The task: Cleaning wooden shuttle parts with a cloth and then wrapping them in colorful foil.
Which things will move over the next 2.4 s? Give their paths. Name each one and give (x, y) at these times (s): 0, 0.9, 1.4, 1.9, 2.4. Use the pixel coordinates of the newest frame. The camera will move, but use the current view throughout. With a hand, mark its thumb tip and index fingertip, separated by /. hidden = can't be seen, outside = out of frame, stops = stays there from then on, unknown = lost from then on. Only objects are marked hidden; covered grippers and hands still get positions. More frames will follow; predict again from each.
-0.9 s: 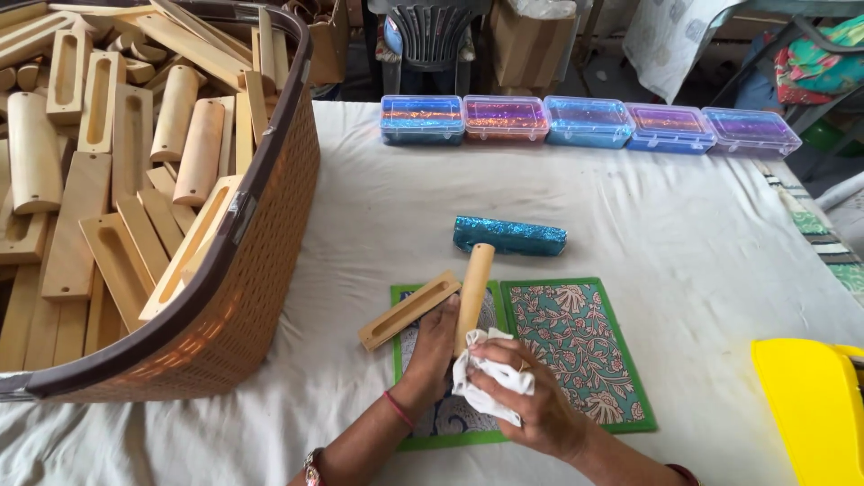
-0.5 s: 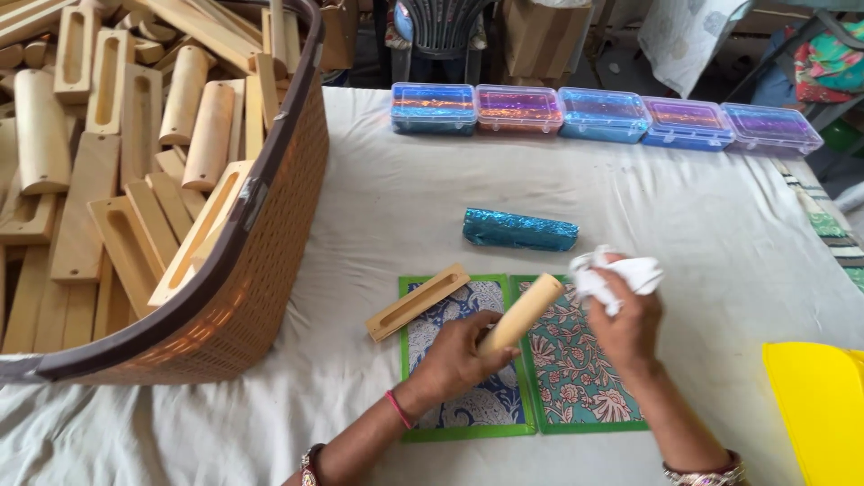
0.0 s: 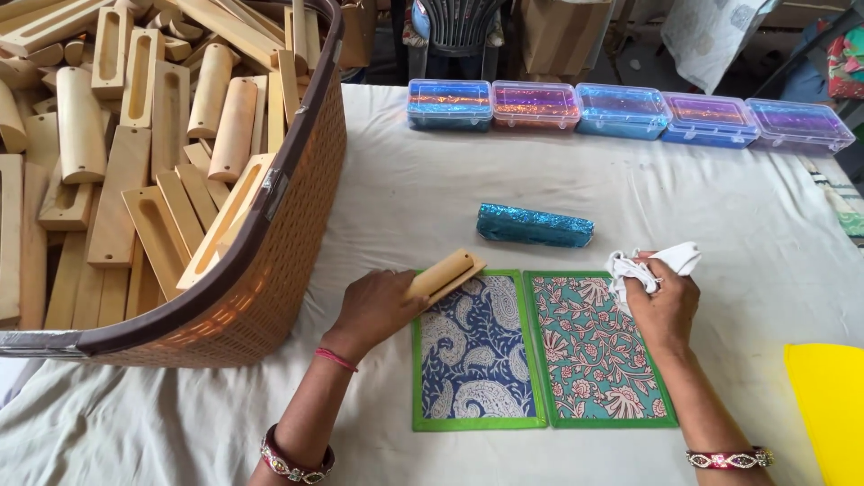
white cloth: (651, 270) (711, 257) (698, 275) stops
smooth rounded wooden shuttle piece: (432, 281) (467, 290) (480, 313) (469, 315) (514, 287)
grooved wooden shuttle piece: (437, 293) (465, 312) (481, 324) hidden hidden
left hand: (428, 304)/(416, 291) (461, 312)/(450, 284) (417, 262)/(442, 259) (386, 279)/(420, 262) (400, 280)/(429, 258)
right hand: (632, 271)/(638, 258) (676, 273)/(691, 254) (551, 306)/(555, 274) (492, 333)/(475, 301) (534, 317)/(519, 281)

